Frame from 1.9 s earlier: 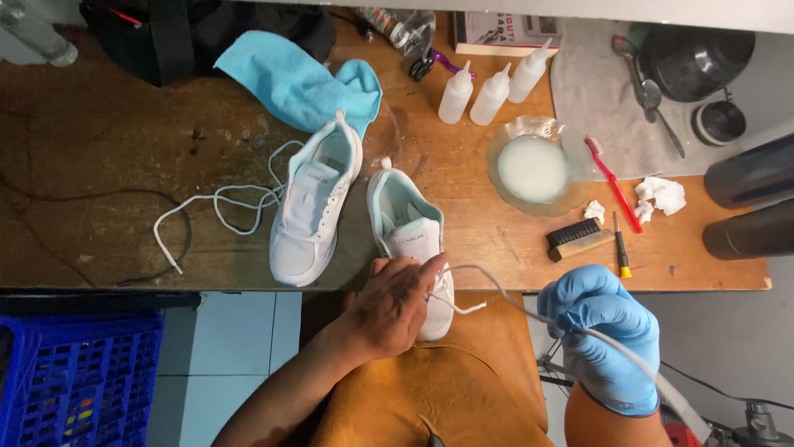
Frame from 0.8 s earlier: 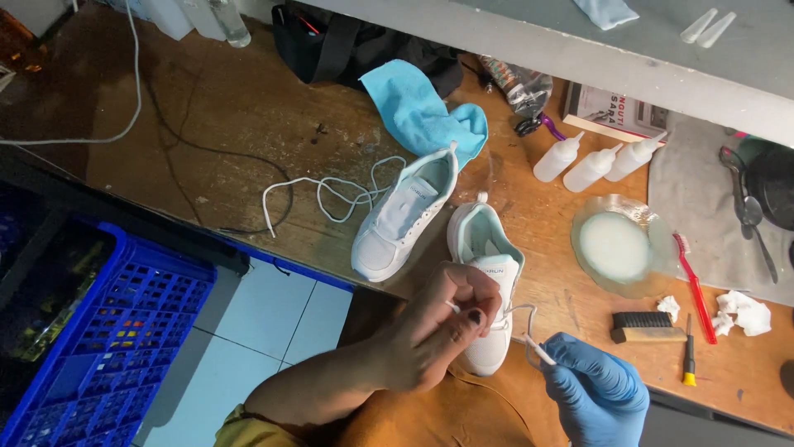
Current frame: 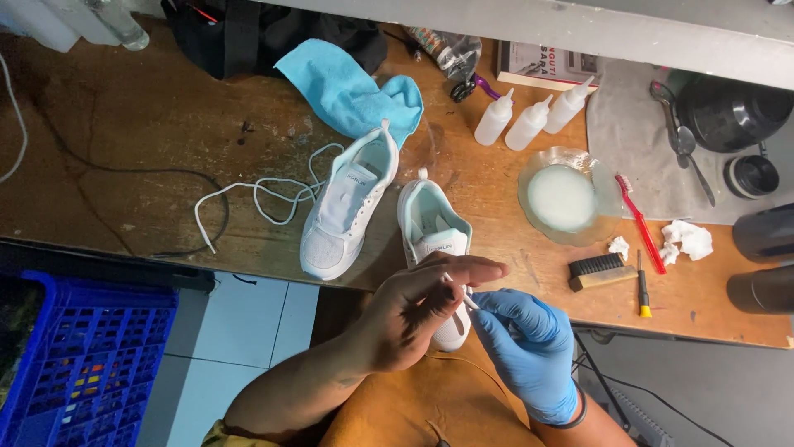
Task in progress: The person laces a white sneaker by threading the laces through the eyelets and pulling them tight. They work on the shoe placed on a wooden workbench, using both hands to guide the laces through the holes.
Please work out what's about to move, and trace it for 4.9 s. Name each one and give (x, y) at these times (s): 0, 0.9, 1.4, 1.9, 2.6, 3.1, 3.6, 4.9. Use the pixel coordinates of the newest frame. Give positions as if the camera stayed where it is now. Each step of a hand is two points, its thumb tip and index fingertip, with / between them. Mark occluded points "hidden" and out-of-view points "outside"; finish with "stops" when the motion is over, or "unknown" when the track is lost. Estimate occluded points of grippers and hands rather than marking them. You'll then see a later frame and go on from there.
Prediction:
white sneaker with mint lining: (437, 248) (438, 276) (444, 270) (438, 261) (439, 259) (443, 257) stops
white shoelace: (463, 298) hidden hidden (379, 210) (382, 258) (389, 259) (395, 260) (392, 266)
right hand: (476, 312)/(476, 301) (455, 357)/(440, 344) (453, 357)/(441, 341) (461, 307)/(453, 294) (454, 304)/(456, 294) (459, 300)/(458, 300) (460, 303)/(460, 299) (467, 304)/(465, 308)

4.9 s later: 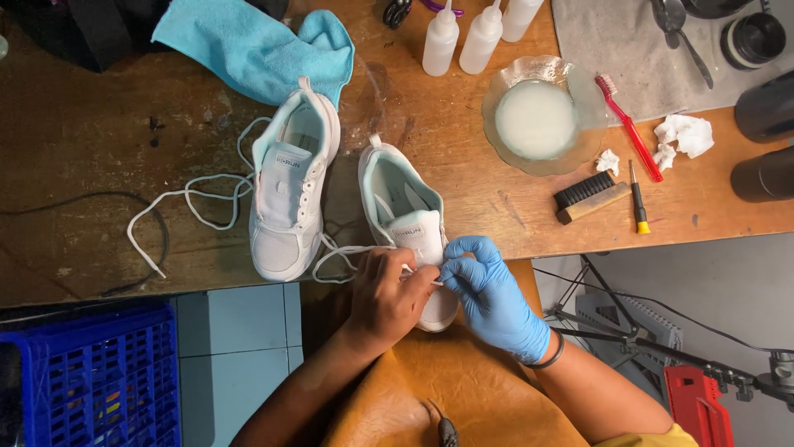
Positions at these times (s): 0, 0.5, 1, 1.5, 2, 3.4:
white shoelace: (354, 252) (357, 251) (359, 239) (364, 233) (413, 270) (373, 227)
left hand: (439, 274)/(436, 271) (438, 274)/(435, 269) (444, 287)/(428, 265) (424, 270)/(411, 268) (400, 268)/(402, 274) (440, 282)/(437, 262)
right hand: (446, 272)/(444, 277) (448, 271)/(448, 265) (447, 286)/(446, 291) (451, 279)/(450, 282) (461, 273)/(459, 255) (451, 278)/(451, 279)

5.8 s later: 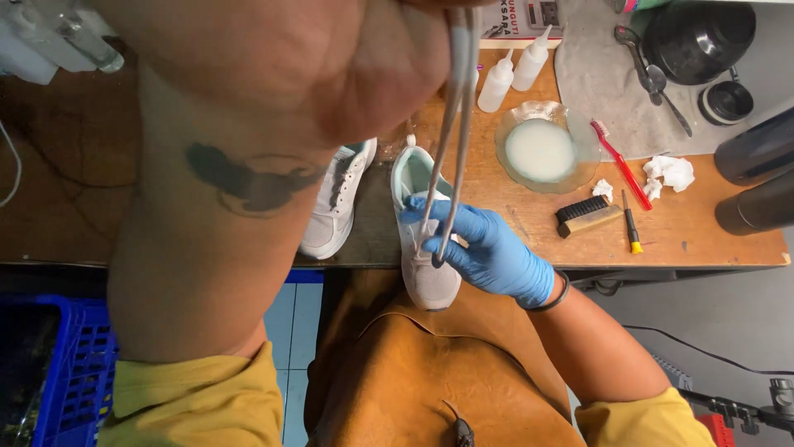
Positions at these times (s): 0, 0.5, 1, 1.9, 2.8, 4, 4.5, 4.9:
white shoelace: (440, 186) (414, 244) (423, 270) (429, 254) (433, 254) (449, 245) (446, 248) (446, 254)
right hand: (432, 245)/(412, 212) (609, 238)/(615, 193) unknown

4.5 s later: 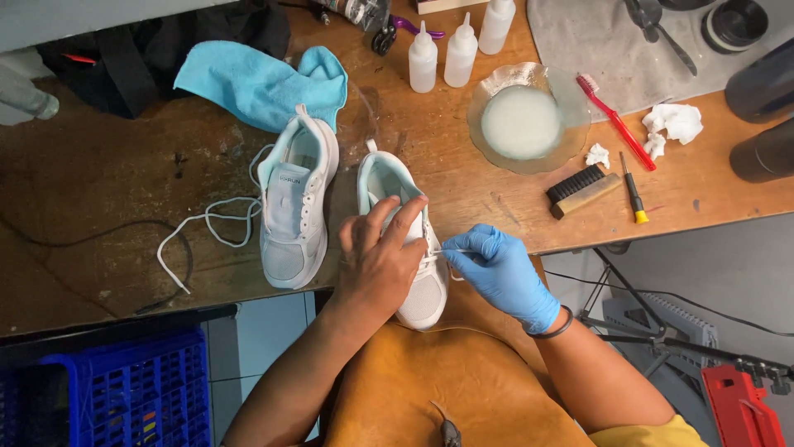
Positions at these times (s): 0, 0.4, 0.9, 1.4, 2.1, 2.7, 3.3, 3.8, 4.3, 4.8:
white shoelace: (432, 257) (433, 262) (427, 263) (427, 265) (444, 274) (345, 267) (339, 283) (335, 289) (339, 285) (378, 283)
left hand: (420, 239)/(414, 252) (425, 251)/(425, 250) (414, 255)/(425, 254) (414, 254)/(424, 259) (423, 249)/(422, 257) (103, 307)/(106, 304) (89, 335)/(87, 337) (107, 326)/(90, 315) (113, 305)/(121, 305) (362, 271)/(365, 266)
right hand: (448, 253)/(448, 248) (441, 256)/(442, 256) (429, 256)/(435, 254) (435, 266)/(439, 254) (449, 262)/(441, 266) (470, 255)/(431, 265) (466, 259)/(430, 259) (431, 269)/(428, 260) (433, 270)/(429, 265) (408, 253)/(398, 252)

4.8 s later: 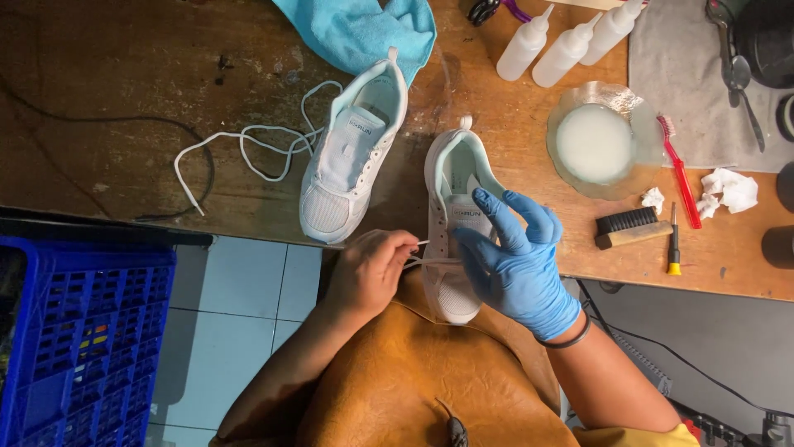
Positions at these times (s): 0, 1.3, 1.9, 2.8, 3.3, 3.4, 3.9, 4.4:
white shoelace: (424, 260) (435, 257) (459, 239) (484, 230) (518, 246) (521, 249) (491, 247) (490, 248)
left hand: (410, 243)/(415, 239) (442, 231)/(442, 217) (432, 242)/(450, 230) (448, 248)/(440, 251) (442, 250)/(445, 246) (461, 267)/(454, 234) (455, 256)/(455, 229) (459, 249)/(456, 233)
right hand: (467, 239)/(459, 235) (453, 233)/(450, 227) (509, 217)/(508, 226) (580, 208)/(578, 212) (757, 243)/(782, 243) (736, 249)/(744, 251) (581, 263)/(579, 259) (564, 266)/(567, 260)

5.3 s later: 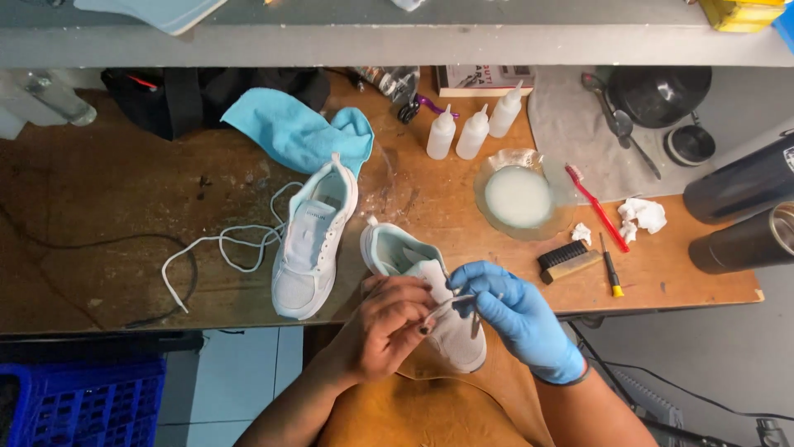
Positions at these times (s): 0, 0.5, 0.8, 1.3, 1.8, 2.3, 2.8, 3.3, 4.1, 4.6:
white sneaker with mint lining: (426, 288) (378, 302) (371, 301) (408, 304) (407, 296) (405, 292) (401, 288) (403, 284) stops
white shoelace: (447, 307) (361, 310) (310, 324) (339, 350) (417, 323) (410, 323) (403, 318) (405, 302) (405, 311) (410, 305)
left hand: (425, 326)/(429, 323) (323, 312)/(346, 318) (231, 354)/(266, 346) (211, 425)/(229, 417) (398, 312)/(398, 312) (397, 307)/(397, 307) (407, 295)/(398, 285) (391, 274)/(399, 255) (399, 285)/(403, 263) (410, 272)/(416, 253)
right hand: (481, 299)/(462, 304) (411, 301)/(403, 265) (393, 297)/(392, 271) (420, 278)/(422, 276) (422, 265)/(417, 277) (427, 267)/(417, 277) (422, 303)/(417, 285) (515, 265)/(515, 259) (429, 307)/(429, 296) (448, 289)/(450, 287)

